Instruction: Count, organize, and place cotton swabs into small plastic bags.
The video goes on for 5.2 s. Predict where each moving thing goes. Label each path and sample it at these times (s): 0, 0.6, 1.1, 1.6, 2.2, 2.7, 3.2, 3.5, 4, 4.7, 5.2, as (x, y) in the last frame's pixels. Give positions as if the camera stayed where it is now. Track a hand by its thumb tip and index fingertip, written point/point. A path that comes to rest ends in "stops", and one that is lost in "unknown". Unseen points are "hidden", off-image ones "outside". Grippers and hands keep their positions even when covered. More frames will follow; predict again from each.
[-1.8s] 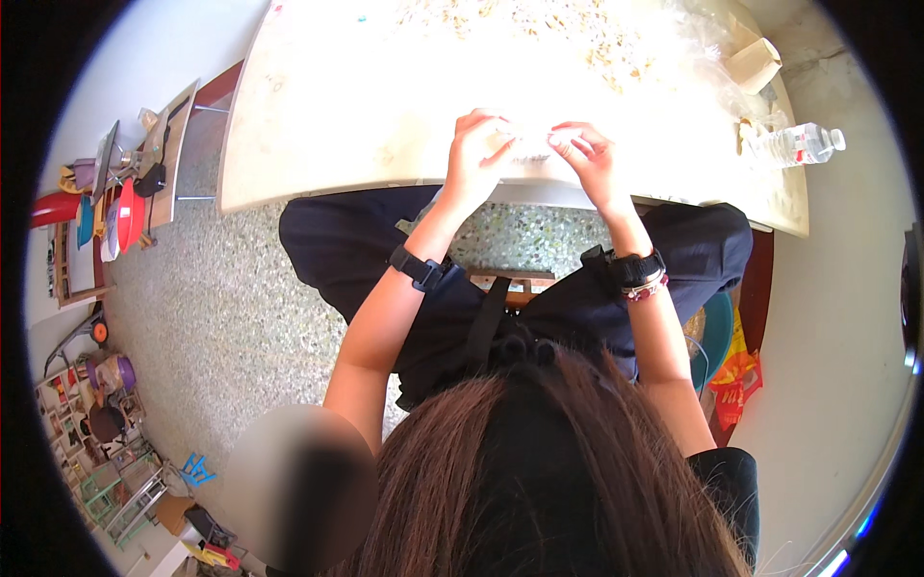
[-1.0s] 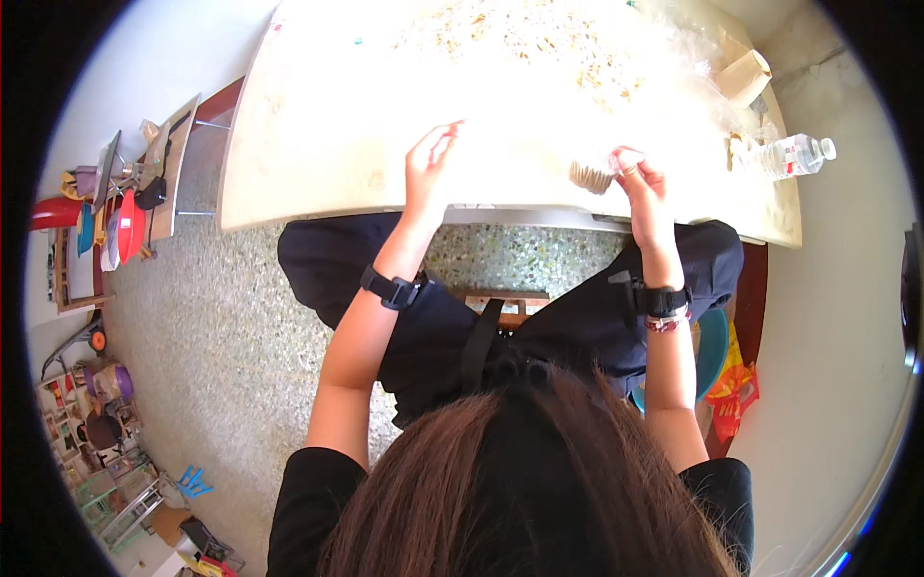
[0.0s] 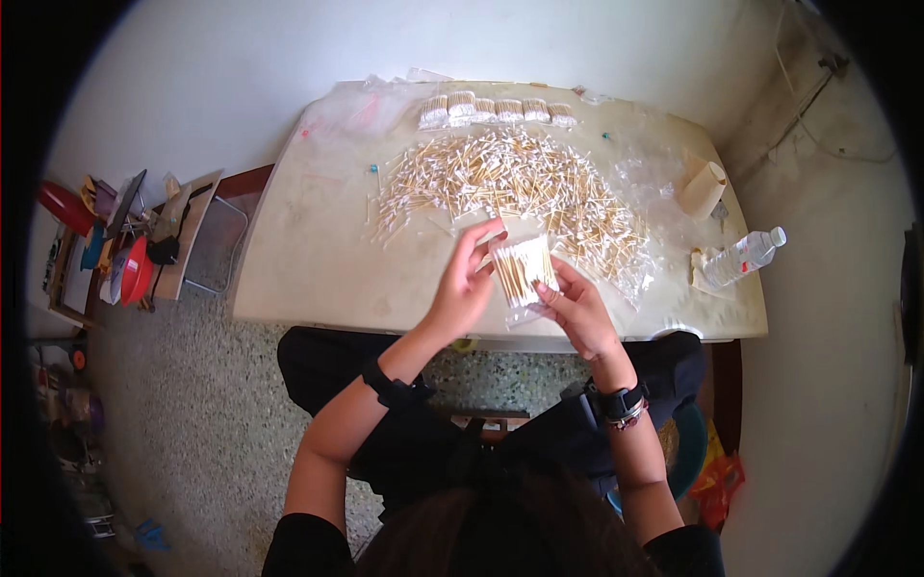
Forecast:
small plastic bag of cotton swabs: (523, 270) (488, 216) (521, 84) (483, 101) (498, 103) (490, 103) (475, 101) stops
left hand: (509, 278)/(512, 237) (492, 214)/(489, 200) (453, 226)/(461, 218) (467, 232)/(477, 219) (479, 236)/(491, 224) (484, 237)/(497, 227) (483, 236)/(496, 229) (479, 236)/(490, 227) (478, 234)/(486, 229) (476, 232)/(484, 233) (478, 236)/(485, 237)
right hand: (540, 283)/(535, 256) (514, 227)/(513, 208) (528, 89)/(537, 81) (501, 118)/(488, 84) (514, 103)/(514, 107) (502, 109)/(517, 118) (423, 119)/(451, 94) (420, 123)/(446, 100) (423, 123)/(451, 98) (440, 103)/(469, 91) (429, 108)/(455, 91)

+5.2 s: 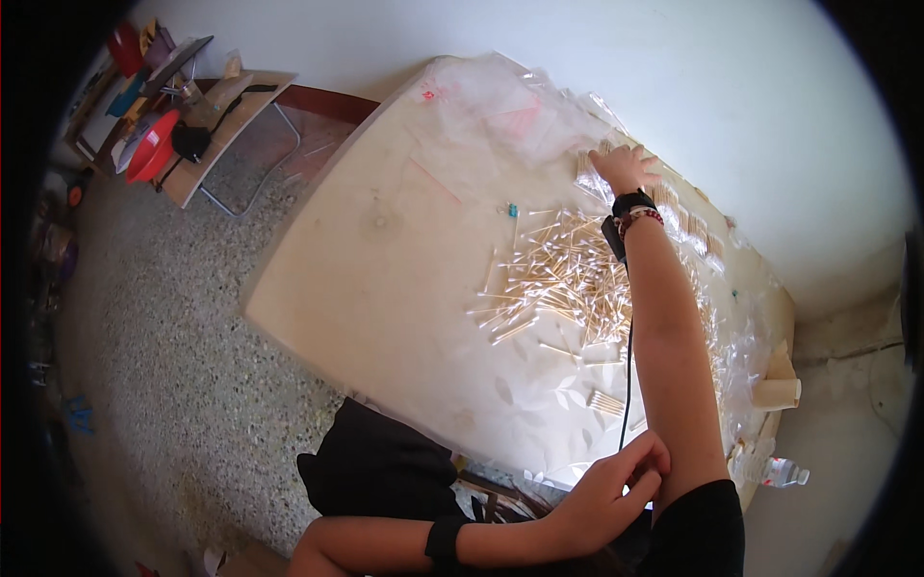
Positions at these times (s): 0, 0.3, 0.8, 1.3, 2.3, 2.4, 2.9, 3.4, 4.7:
small plastic bag of cotton swabs: (661, 198) (661, 198) (661, 198) (661, 198) (635, 185) (639, 188) (631, 180) stops
left hand: (656, 473)/(656, 469) (654, 473)/(654, 466) (647, 475)/(647, 466) (657, 486)/(656, 479) (657, 490)/(657, 489) (659, 492)/(658, 492) (659, 492)/(657, 492) stops
right hand: (592, 154)/(626, 150) (578, 151)/(611, 135) (576, 168)/(594, 142) (592, 168)/(608, 145) (629, 206)/(639, 155) (632, 216)/(638, 158) (628, 205)/(630, 156) (663, 233)/(664, 171) (610, 219)/(604, 161)

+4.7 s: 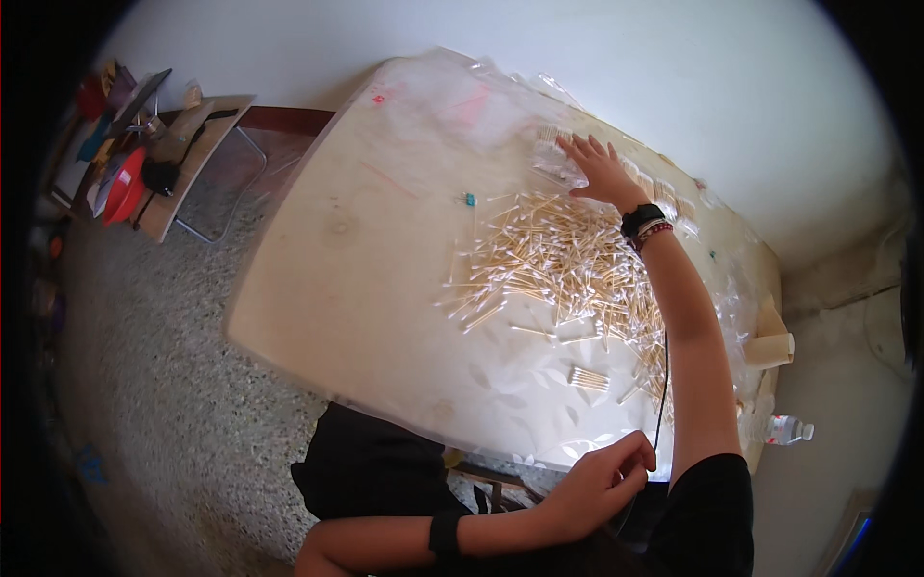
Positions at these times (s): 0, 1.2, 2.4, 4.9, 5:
left hand: (644, 470)/(642, 469) (644, 468)/(644, 463) (618, 435)/(621, 434) (574, 167)/(576, 176) (641, 171)/(643, 173)
right hand: (573, 195)/(559, 137) (550, 160)/(559, 129) (620, 194)/(622, 140) unknown

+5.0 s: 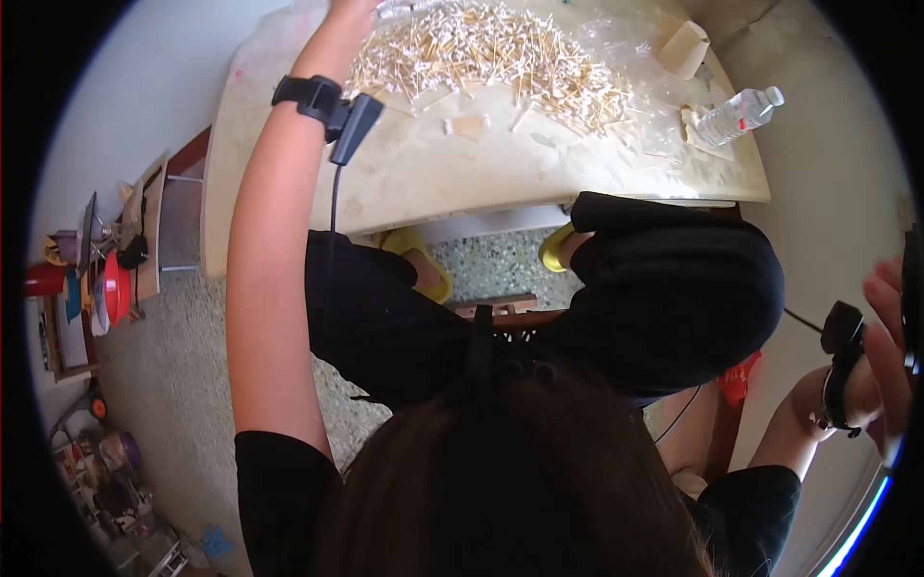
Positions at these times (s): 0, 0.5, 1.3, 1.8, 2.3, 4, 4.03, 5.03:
left hand: outside (543, 134)/(545, 132) (510, 5)/outside (525, 4)/outside (561, 12)/outside (508, 19)/(504, 19) (508, 20)/(503, 20) (775, 276)/(758, 279)
right hand: (848, 358)/(830, 306) (787, 193)/(774, 178) (796, 69)/(778, 22) (766, 63)/(745, 27) (724, 52)/(712, 42) (559, 156)/(548, 154) (551, 159)/(539, 158) (448, 189)/(441, 198)

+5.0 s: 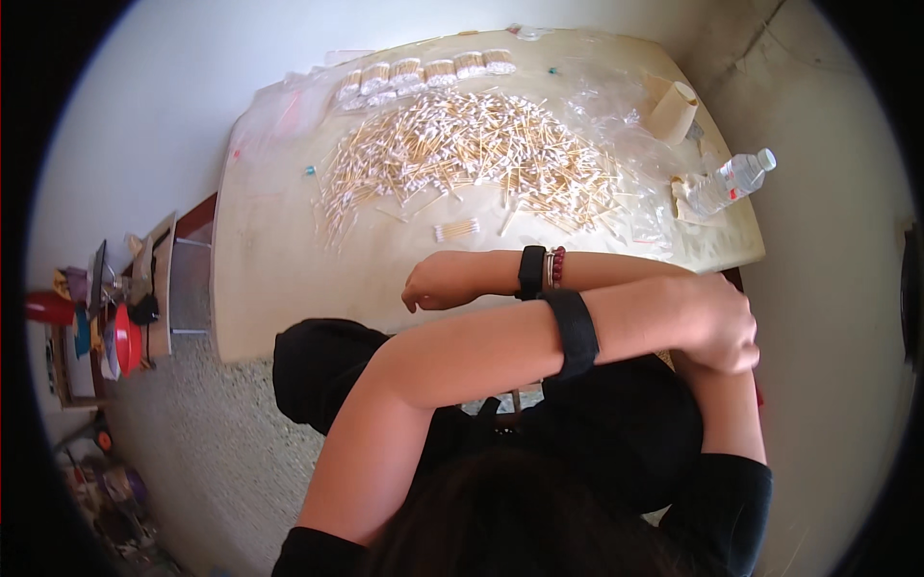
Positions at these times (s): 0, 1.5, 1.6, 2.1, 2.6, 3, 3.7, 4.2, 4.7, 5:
small handful of loose cotton swabs: hidden hidden hidden hidden hidden hidden hidden (426, 157) (446, 125) (463, 116)
left hand: (747, 379)/(732, 376) (491, 287)/(473, 245) (491, 287)/(474, 245) (435, 214)/(433, 173) (503, 89)/(502, 69) (524, 127)/(527, 111) (421, 144)/(427, 137) (372, 155)/(373, 146) (359, 167)/(358, 155) (373, 172)/(373, 162)
right hand: (429, 303)/(423, 309) (529, 192)/(519, 184) (527, 193)/(520, 185) (523, 185)/(516, 175) (387, 285)/(369, 277) (413, 273)/(398, 267) (489, 252)/(477, 244) (429, 170)/(434, 157) (440, 128)/(454, 126) (459, 106)/(457, 122)

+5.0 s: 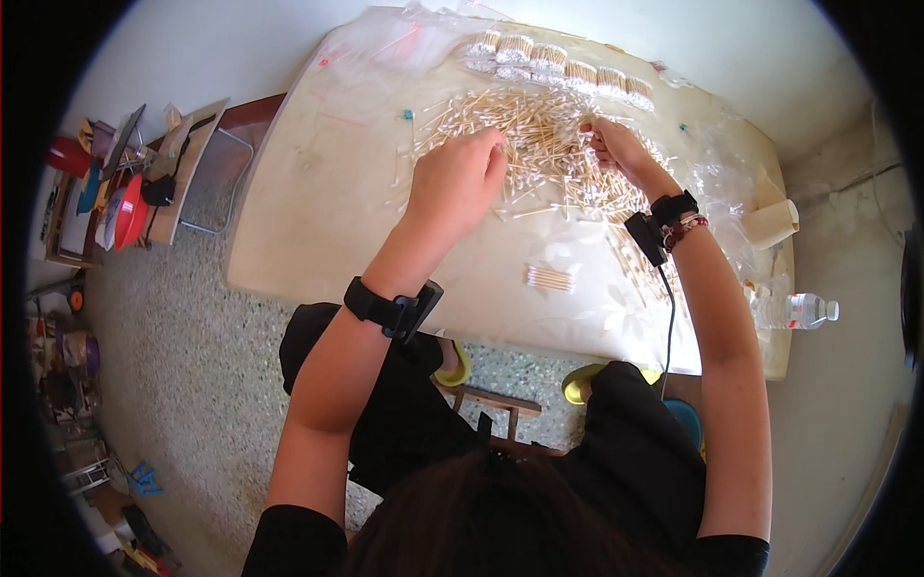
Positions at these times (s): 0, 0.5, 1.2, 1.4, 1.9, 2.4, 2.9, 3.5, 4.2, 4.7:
small handful of loose cotton swabs: (589, 133) (568, 191) (565, 220) (560, 232) (546, 239) (536, 247) (537, 229) (546, 243) (562, 251) (555, 267)
left hand: (498, 157)/(500, 144) (564, 203)/(578, 158) (550, 232)/(555, 232) (562, 237)/(566, 230) (532, 249)/(546, 225) (508, 247)/(524, 237) (514, 233)/(514, 226) (533, 247)/(545, 226) (554, 255)/(557, 242) (544, 289)/(548, 247)
right hand: (591, 121)/(580, 135) (570, 200)/(568, 193) (616, 245)/(622, 207) (581, 245)/(582, 208) (582, 256)/(578, 245) (582, 261)/(582, 260) (597, 247)/(597, 243) (577, 271)/(580, 266) (577, 270)/(579, 255) (558, 297)/(564, 254)

